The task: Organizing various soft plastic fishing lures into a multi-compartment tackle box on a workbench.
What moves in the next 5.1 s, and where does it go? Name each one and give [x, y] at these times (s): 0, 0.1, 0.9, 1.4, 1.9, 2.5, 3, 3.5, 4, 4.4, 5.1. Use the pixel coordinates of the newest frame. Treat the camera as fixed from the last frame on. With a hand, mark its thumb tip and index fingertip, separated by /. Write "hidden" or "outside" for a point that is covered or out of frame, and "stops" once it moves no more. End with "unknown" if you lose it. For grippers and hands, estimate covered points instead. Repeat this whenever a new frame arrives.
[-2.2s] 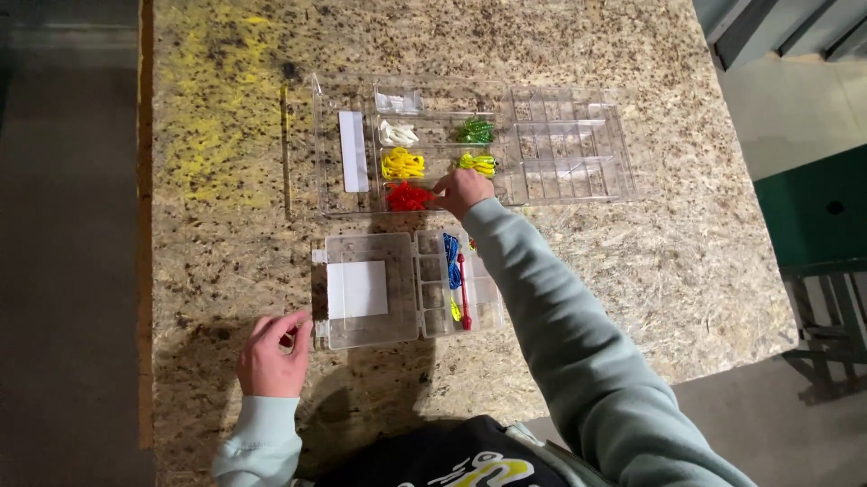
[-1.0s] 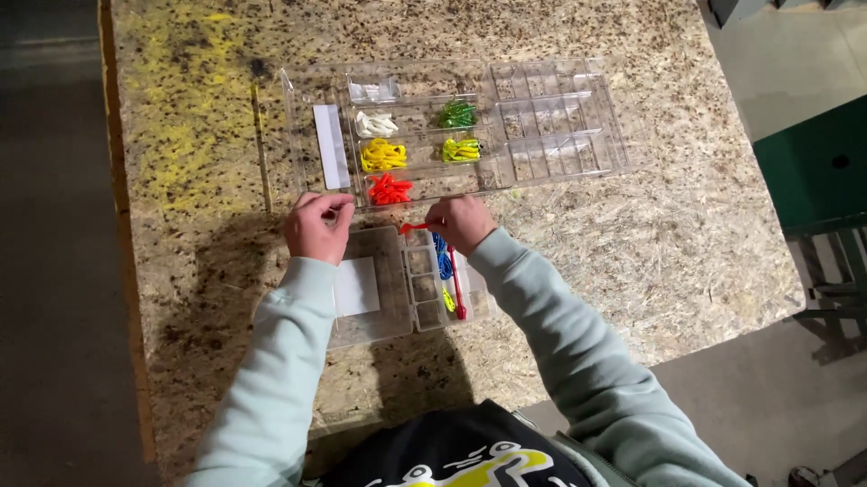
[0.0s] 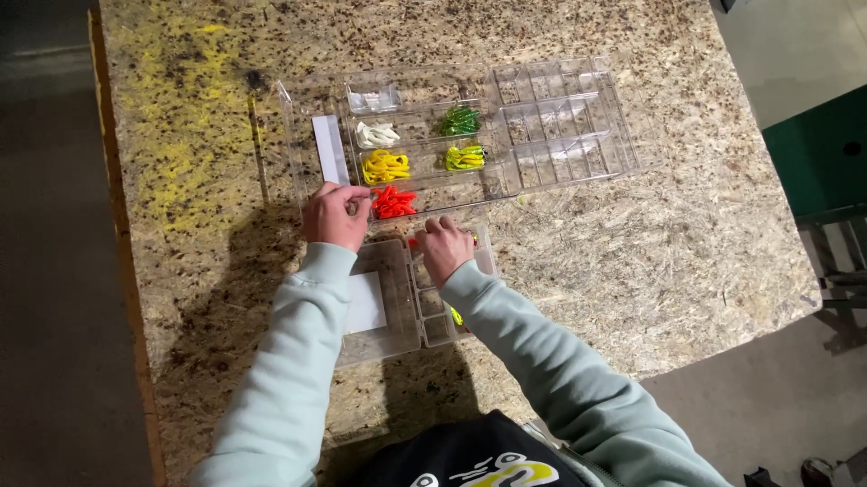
orange soft plastic lure: hidden hidden [392, 193] [412, 215] [419, 247] [416, 246] [417, 252] [414, 251] [419, 255] [419, 255] hidden
orange soft plastic lure: hidden hidden hidden hidden hidden hidden hidden hidden hidden [403, 197] [421, 240]
left hand: [369, 205]/[368, 196] [373, 202]/[372, 195] [389, 196]/[386, 193] [400, 211]/[407, 198] [342, 230]/[344, 221] [346, 237]/[349, 231] [350, 234]/[353, 229] [353, 228]/[357, 221] [388, 202]/[381, 197] [397, 195]/[395, 190] [375, 209]/[373, 203]
right hand: [418, 244]/[423, 244] [418, 243]/[421, 244] [434, 214]/[437, 208] [421, 223]/[421, 210] [422, 246]/[424, 245] [425, 247]/[428, 248] [429, 247]/[428, 243] [428, 253]/[431, 251] [444, 231]/[437, 228] [432, 212]/[426, 188] [432, 237]/[433, 234]

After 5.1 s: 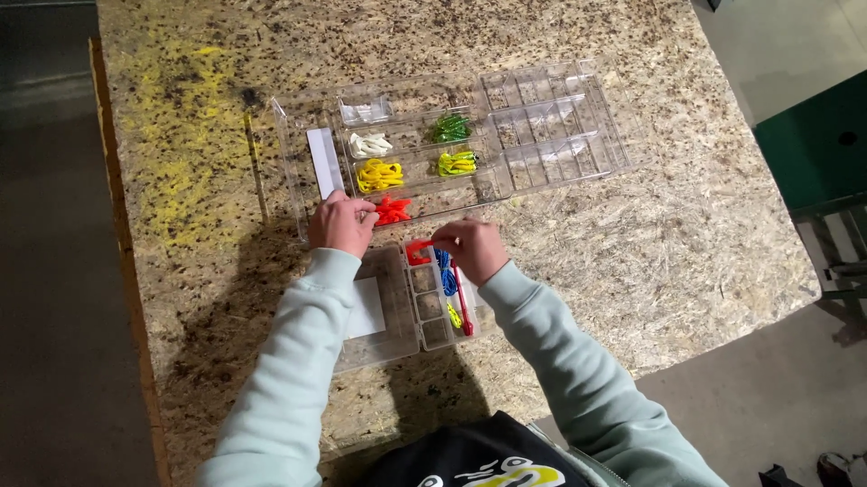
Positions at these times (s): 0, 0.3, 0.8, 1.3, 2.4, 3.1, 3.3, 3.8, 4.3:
orange soft plastic lure: hidden hidden hidden [392, 205] [395, 224] [417, 255] [413, 256] hidden hidden
orange soft plastic lure: hidden hidden hidden [379, 212] [376, 252] [351, 299] [350, 299] [356, 295] [381, 289]
left hand: [375, 217]/[372, 212] [379, 216]/[377, 209] [373, 213]/[378, 213] [372, 201]/[372, 196] [376, 223]/[382, 224] [346, 294]/[351, 277] [346, 294]/[349, 278] [355, 296]/[346, 277] [376, 287]/[365, 268]
right hand: [432, 242]/[432, 239] [419, 253]/[420, 250] [421, 253]/[417, 256] [416, 216]/[415, 205] [403, 232]/[405, 226] [417, 252]/[420, 247] [413, 256]/[415, 251] [428, 252]/[432, 247] [424, 260]/[418, 252]

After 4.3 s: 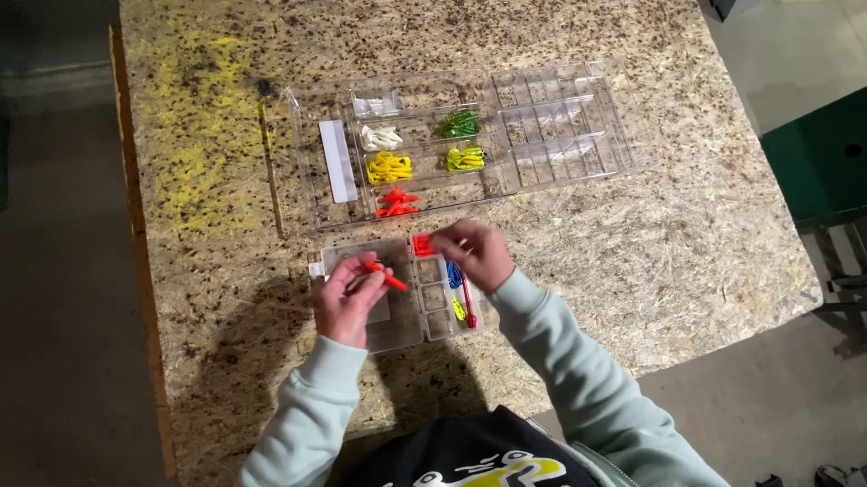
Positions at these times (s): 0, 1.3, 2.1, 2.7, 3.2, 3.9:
orange soft plastic lure: [387, 277] [422, 247] hidden hidden hidden hidden
orange soft plastic lure: hidden hidden hidden [396, 190] [418, 196] [429, 246]
left hand: [382, 275]/[371, 256] [348, 261]/[351, 251] [380, 206]/[378, 206] [384, 196]/[383, 194] [416, 213]/[412, 204] [388, 205]/[384, 197]
right hand: [430, 250]/[425, 242] [422, 243]/[424, 242] [446, 228]/[447, 230] [457, 240]/[457, 238] [419, 205]/[421, 196] [438, 251]/[439, 248]

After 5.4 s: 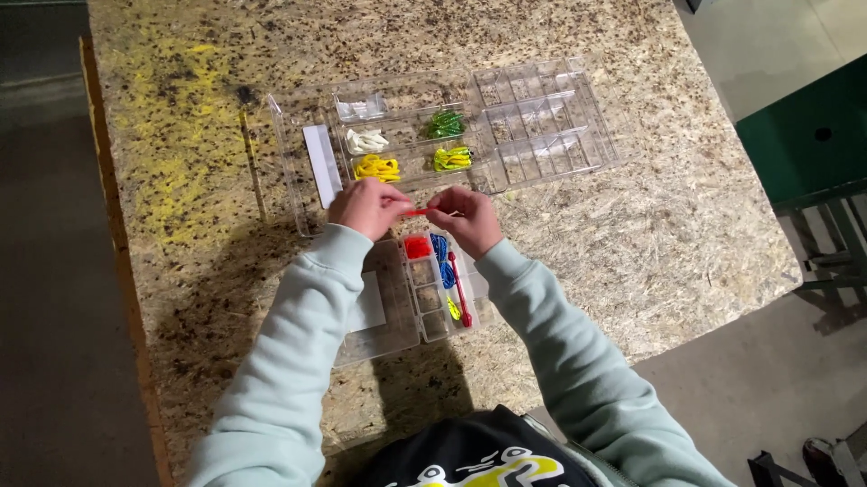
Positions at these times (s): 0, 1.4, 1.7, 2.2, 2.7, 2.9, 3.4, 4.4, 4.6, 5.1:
orange soft plastic lure: [417, 212] [415, 246] [416, 246] hidden hidden hidden hidden hidden hidden hidden
orange soft plastic lure: hidden hidden [382, 198] [406, 243] [437, 242] [437, 239] [418, 246] hidden hidden hidden
orange soft plastic lure: hidden hidden [377, 194] [393, 244] [359, 260] [325, 260] [321, 267] [341, 266] [373, 272] [418, 254]
left hand: [407, 208]/[409, 207] [380, 201]/[380, 201] [376, 204]/[371, 198] [394, 243]/[383, 237] [364, 267]/[355, 248] [328, 264]/[321, 248] [324, 269]/[317, 255] [341, 271]/[336, 258] [371, 277]/[364, 262] [392, 274]/[386, 258]
right hand: [421, 215]/[425, 203] [418, 249]/[418, 246] [419, 249]/[423, 245] [407, 235]/[411, 221] [450, 245]/[457, 236] [442, 243]/[447, 231] [423, 240]/[422, 236] [424, 242]/[424, 242] [437, 218]/[434, 214] [431, 252]/[433, 246]

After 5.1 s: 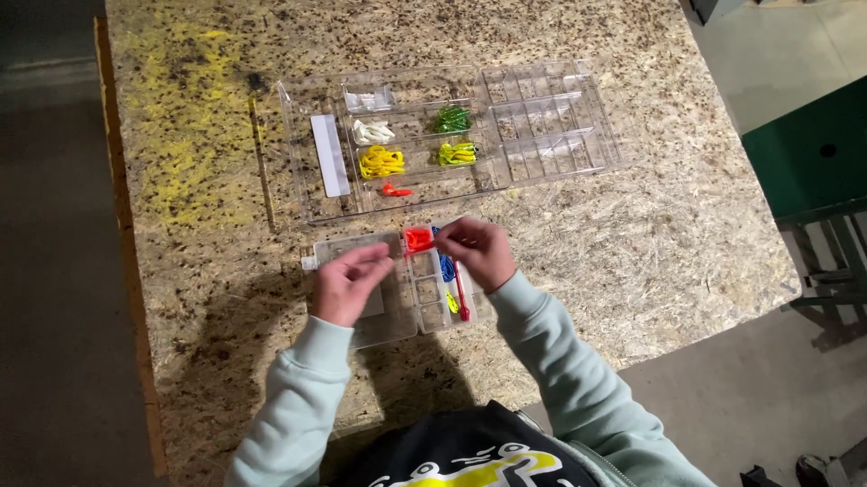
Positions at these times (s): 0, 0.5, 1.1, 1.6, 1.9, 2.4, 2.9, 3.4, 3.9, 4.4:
orange soft plastic lure: [396, 191] [396, 191] [396, 191] [396, 191] [396, 191] [403, 193] [434, 216] [425, 239] stops
left hand: [392, 263]/[387, 247] [338, 255]/[336, 246] [337, 256]/[336, 246] [337, 256]/[337, 246] [355, 227]/[352, 221] [404, 195]/[396, 182] [438, 228]/[430, 216] [419, 237]/[422, 235] [413, 244]/[414, 241] [411, 244]/[411, 241]
right hand: [431, 243]/[434, 237] [424, 241]/[425, 234] [427, 249]/[412, 242] [421, 251]/[419, 249] [421, 246]/[420, 244] [468, 228]/[464, 227] [483, 237]/[479, 237] [440, 249]/[435, 238] [430, 252]/[429, 244] [431, 253]/[429, 244]

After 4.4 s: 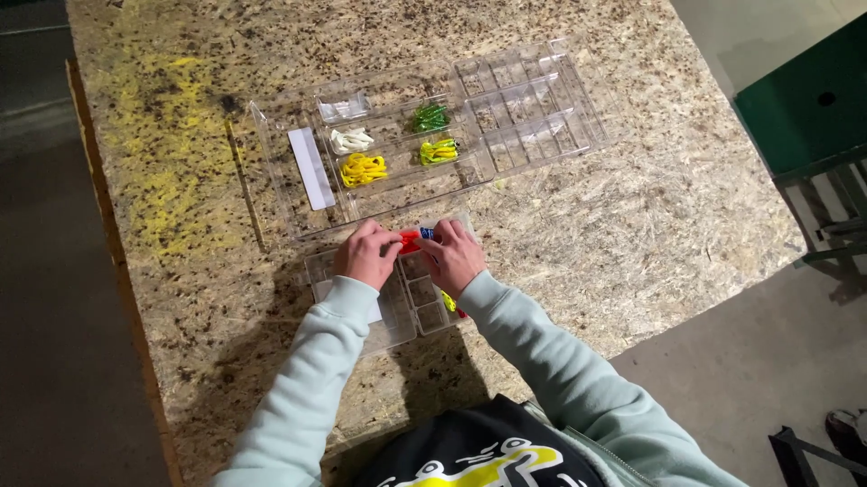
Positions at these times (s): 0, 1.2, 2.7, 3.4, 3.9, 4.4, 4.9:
yellow soft plastic lure: hidden hidden [508, 229] [480, 286] [468, 292] [468, 297] [476, 287]
left hand: [399, 246]/[399, 243] [403, 230]/[402, 228] [498, 236]/[496, 229] [472, 284]/[470, 278] [465, 268]/[464, 270] [466, 260]/[464, 262] [424, 216]/[423, 217]
right hand: [419, 252]/[417, 244] [544, 246]/[539, 241] [523, 263]/[519, 229] [483, 297]/[487, 291] [468, 301]/[471, 299] [476, 299]/[477, 299] [489, 273]/[488, 276]

